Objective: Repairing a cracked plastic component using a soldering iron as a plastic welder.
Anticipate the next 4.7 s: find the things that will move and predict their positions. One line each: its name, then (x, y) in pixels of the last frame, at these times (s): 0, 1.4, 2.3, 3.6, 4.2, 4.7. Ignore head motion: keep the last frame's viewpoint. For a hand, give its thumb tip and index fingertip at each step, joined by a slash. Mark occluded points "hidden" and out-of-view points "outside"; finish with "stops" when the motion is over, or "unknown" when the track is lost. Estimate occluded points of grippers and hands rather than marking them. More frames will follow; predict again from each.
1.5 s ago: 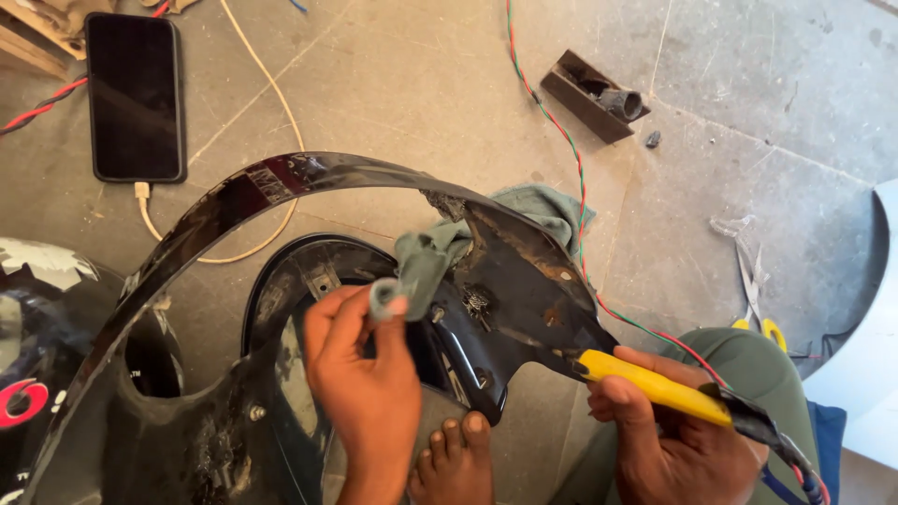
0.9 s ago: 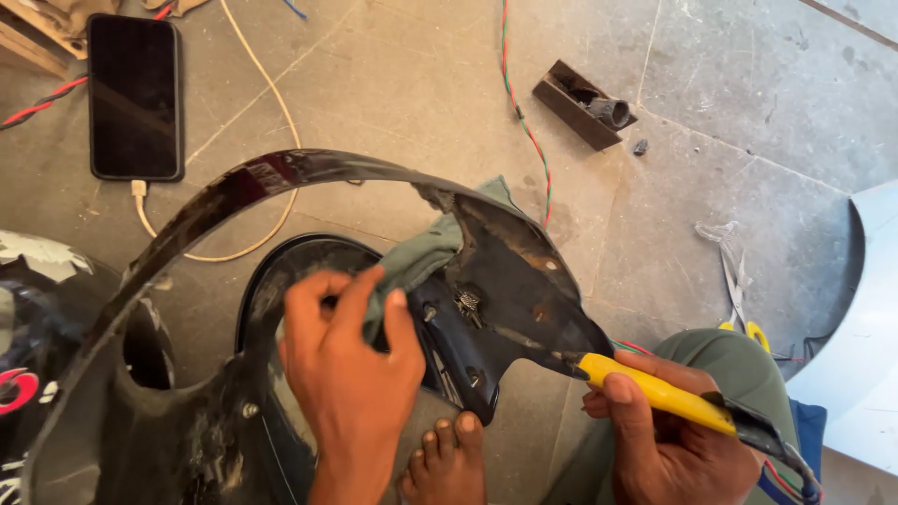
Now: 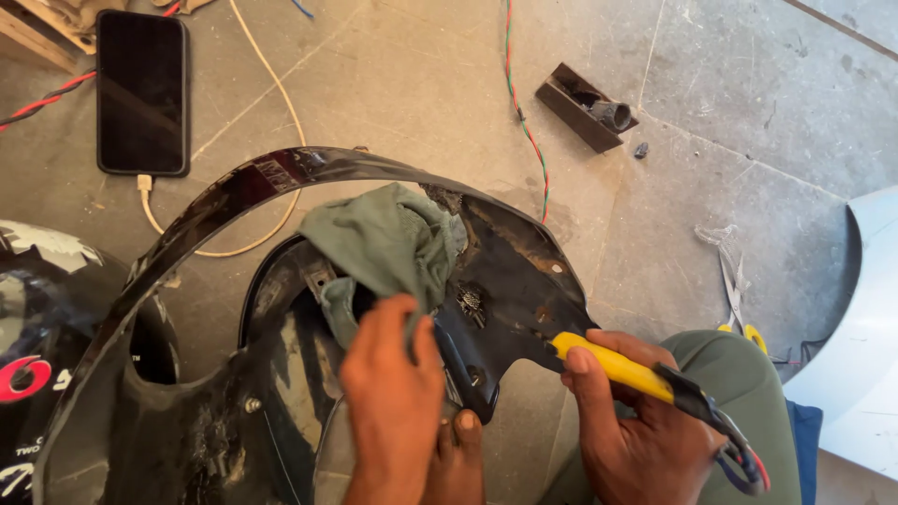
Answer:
yellow-handled soldering iron: (617, 368) (611, 324) (616, 282) (631, 296) (628, 302) (638, 294)
green cloth rag: (386, 245) (411, 258) (422, 252) (405, 242) (404, 245) (409, 239)
black plastic headlight fairing: (505, 278) (523, 275) (531, 261) (530, 264) (529, 265) (545, 254)
left hand: (423, 319)/(407, 303) (451, 322)/(415, 294) (455, 315)/(421, 290) (442, 324)/(413, 293) (443, 325)/(414, 299) (447, 327)/(418, 289)
right hand: (582, 351)/(598, 338) (582, 315)/(578, 315) (591, 271)/(576, 289) (606, 280)/(592, 298) (602, 288)/(591, 302) (601, 276)/(595, 292)

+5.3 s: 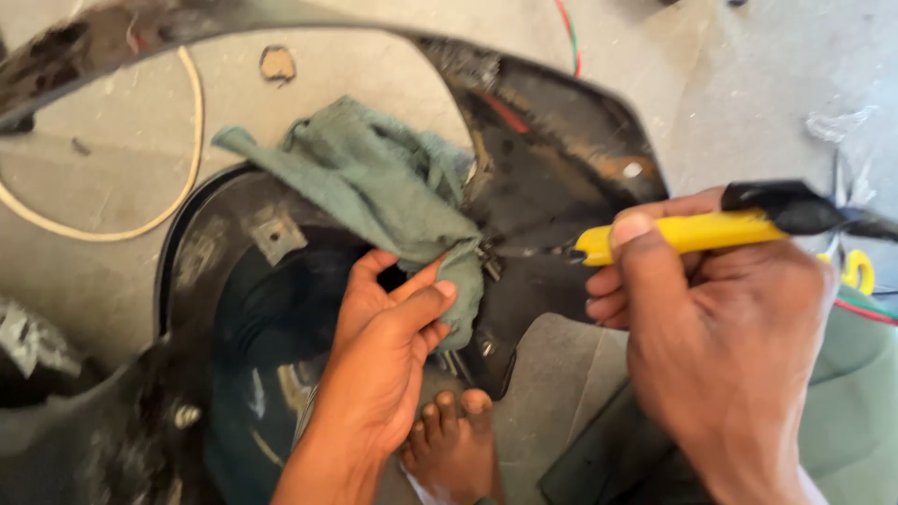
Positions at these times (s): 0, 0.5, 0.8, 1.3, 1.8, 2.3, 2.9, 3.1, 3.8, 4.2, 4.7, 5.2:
yellow-handled soldering iron: (673, 234) (653, 230) (646, 230) (645, 234) (693, 255) (656, 262) (654, 284) (655, 284) (651, 289) (629, 304) (625, 313) (624, 306)
green cloth rag: (379, 189) (374, 181) (373, 180) (373, 188) (376, 182) (371, 180) (366, 176) (367, 176) (360, 181) (346, 192) (337, 205) (340, 204)
black plastic headlight fairing: (544, 189) (541, 179) (536, 181) (532, 188) (526, 195) (519, 189) (513, 187) (514, 186) (506, 186) (491, 203) (476, 217) (478, 218)
left hand: (443, 289)/(405, 246) (438, 281)/(403, 244) (438, 277)/(404, 241) (436, 278)/(403, 249) (433, 282)/(408, 248) (434, 279)/(406, 242) (427, 274)/(395, 246) (429, 275)/(398, 248) (429, 279)/(393, 243) (395, 292)/(353, 257) (448, 313)/(393, 293) (455, 292)/(401, 294)
right hand: (631, 214)/(624, 237) (617, 215)/(608, 230) (611, 215)/(602, 230) (607, 216)/(602, 227) (656, 228)/(652, 229) (621, 237)/(619, 241) (627, 259)/(624, 259) (626, 259)/(625, 259) (620, 270)/(618, 265) (597, 280)/(605, 275) (590, 290)/(594, 287) (589, 282)/(585, 288)

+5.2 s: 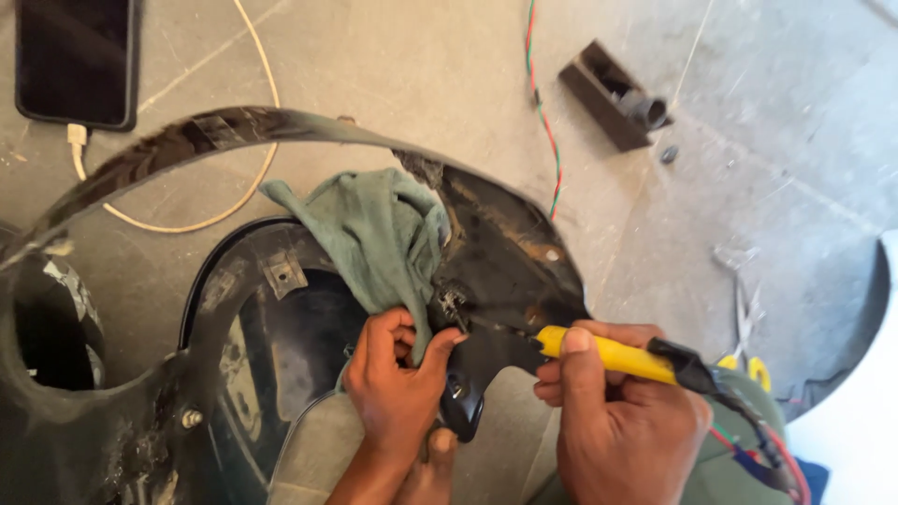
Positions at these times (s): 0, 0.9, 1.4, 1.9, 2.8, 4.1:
yellow-handled soldering iron: (609, 353) (578, 332) (574, 335) (570, 335) (577, 315) (587, 312)
black plastic headlight fairing: (494, 267) (485, 255) stops
right hand: (584, 329)/(578, 335) (550, 315)/(547, 325) (544, 316)/(542, 328) (540, 315)/(539, 331) (547, 297)/(545, 308) (562, 306)/(561, 296)

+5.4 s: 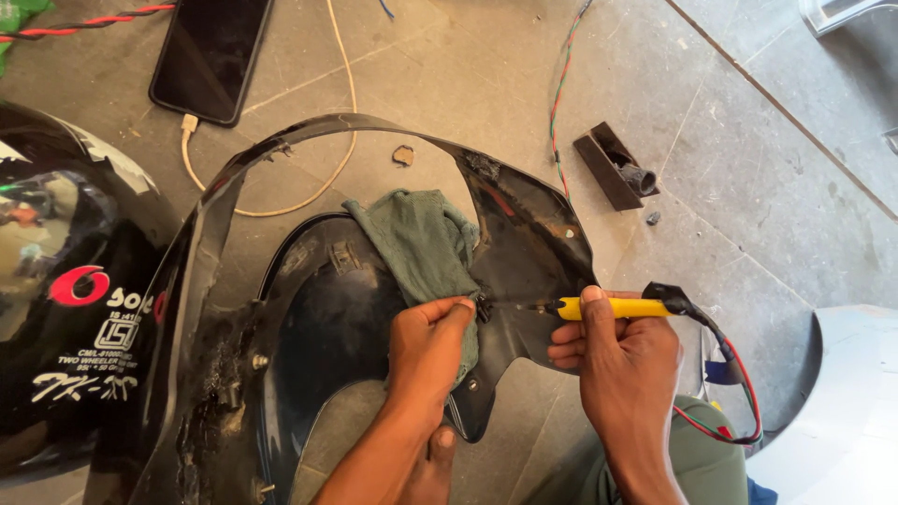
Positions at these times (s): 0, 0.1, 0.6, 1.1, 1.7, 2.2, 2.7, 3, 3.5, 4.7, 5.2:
yellow-handled soldering iron: (615, 307) (615, 307) (615, 302) (618, 299) (621, 303) (624, 308) (625, 321) (626, 322) (626, 322) (837, 375) (851, 273)
green cloth rag: (421, 252) (420, 252) (415, 249) (346, 206) (396, 242) (406, 246) (410, 250) (410, 251) (410, 251) (413, 241) (416, 241)
black plastic headlight fairing: (519, 255) (520, 255) (519, 248) (519, 248) (522, 249) (528, 260) (534, 267) (536, 269) (536, 268) (539, 274) (544, 281)
left hand: (465, 301)/(472, 300) (463, 302)/(473, 303) (407, 289)/(395, 295) (444, 248)/(425, 246) (475, 303)/(470, 298) (469, 307)/(478, 304) (466, 312)/(484, 310) (466, 314)/(481, 309) (465, 314)/(479, 308) (507, 337)/(509, 303) (498, 339)/(510, 317)
right hand: (594, 288)/(579, 305) (594, 288)/(580, 304) (593, 284)/(579, 300) (594, 280)/(581, 296) (598, 285)/(585, 300) (599, 289)/(580, 310) (605, 301)/(585, 322) (605, 301)/(582, 326) (606, 302)/(581, 327) (880, 404)/(829, 386) (871, 273)/(836, 266)

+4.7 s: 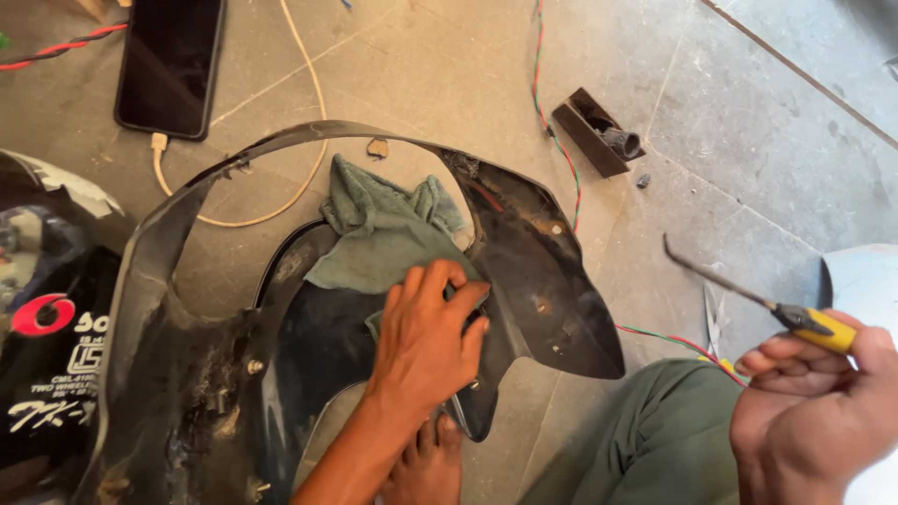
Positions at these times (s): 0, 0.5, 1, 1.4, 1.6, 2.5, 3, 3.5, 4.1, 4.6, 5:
yellow-handled soldering iron: (822, 330) (833, 223) (739, 167) (706, 162) (705, 162) (705, 147) (705, 147) (705, 147) (705, 147) (705, 147) (672, 147)
green cloth rag: (389, 236) (393, 236) (404, 233) (400, 233) (398, 234) (385, 221) (402, 214) (386, 239) stops
black plastic headlight fairing: (512, 257) (519, 264) (534, 272) (531, 273) (533, 270) (505, 271) (507, 260) (505, 262) (506, 259) (517, 252) (517, 252)
small brownish plastic scrap: (377, 147) (377, 147) (377, 147) (377, 147) (377, 147) (377, 147) (377, 147) hidden hidden (442, 281) (449, 281)
left hand: (485, 323)/(484, 289) (478, 325)/(488, 302) (495, 338)/(489, 308) (495, 338)/(488, 311) (495, 336)/(487, 312) (435, 287)/(439, 264) (407, 216)/(391, 173) (385, 152)/(383, 139) (435, 277)/(428, 259) (444, 284)/(439, 262) (451, 285)/(451, 268)
right hand: (872, 355)/(819, 341) (856, 221)/(821, 217) (726, 150)/(711, 160) (694, 158)/(684, 162) (693, 162)/(684, 164) (554, 303)/(562, 275) (560, 293)/(558, 256) (566, 292)/(558, 259) (601, 296)/(579, 267) (667, 173)/(680, 166) (668, 157)/(667, 151)

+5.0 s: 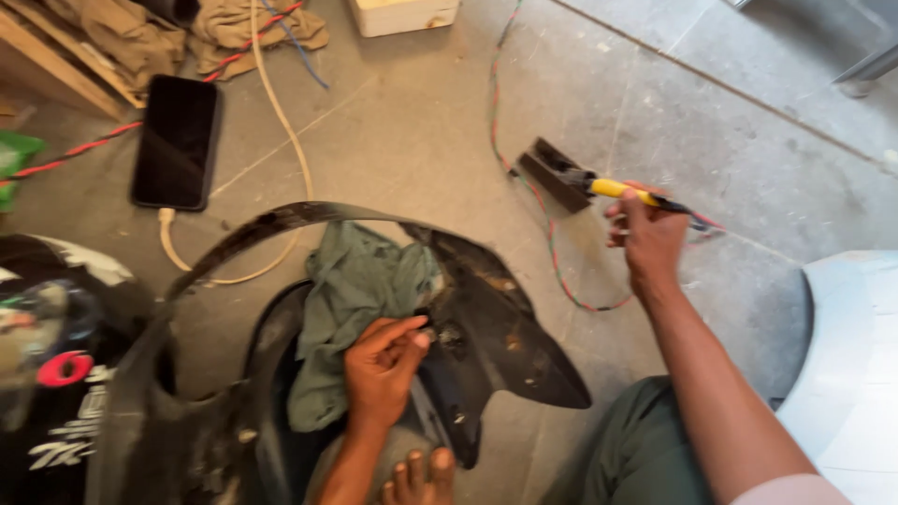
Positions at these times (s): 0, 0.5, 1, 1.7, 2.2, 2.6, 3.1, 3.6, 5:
yellow-handled soldering iron: (622, 191) (649, 216) (834, 385) (561, 378) (548, 371) (540, 365) (535, 358) (527, 358) (519, 363)
small brownish plastic scrap: (425, 331) (431, 336) (439, 319) (437, 322) (445, 326) (443, 332) stops
left hand: (424, 338)/(424, 320) (428, 334)/(429, 316) (433, 324)/(431, 305) (435, 326)/(429, 307) (441, 330)/(438, 323) (439, 331)/(443, 331) (434, 329)/(439, 344) (437, 331)/(438, 361) (439, 332)/(440, 362)
right hand: (627, 194)/(628, 187) (661, 210)/(659, 212) (850, 415)/(812, 407) (558, 385)/(564, 372) (545, 377)/(552, 366) (535, 372)/(540, 359) (536, 360)/(538, 354) (532, 360)/(534, 355) (529, 364)/(531, 361)

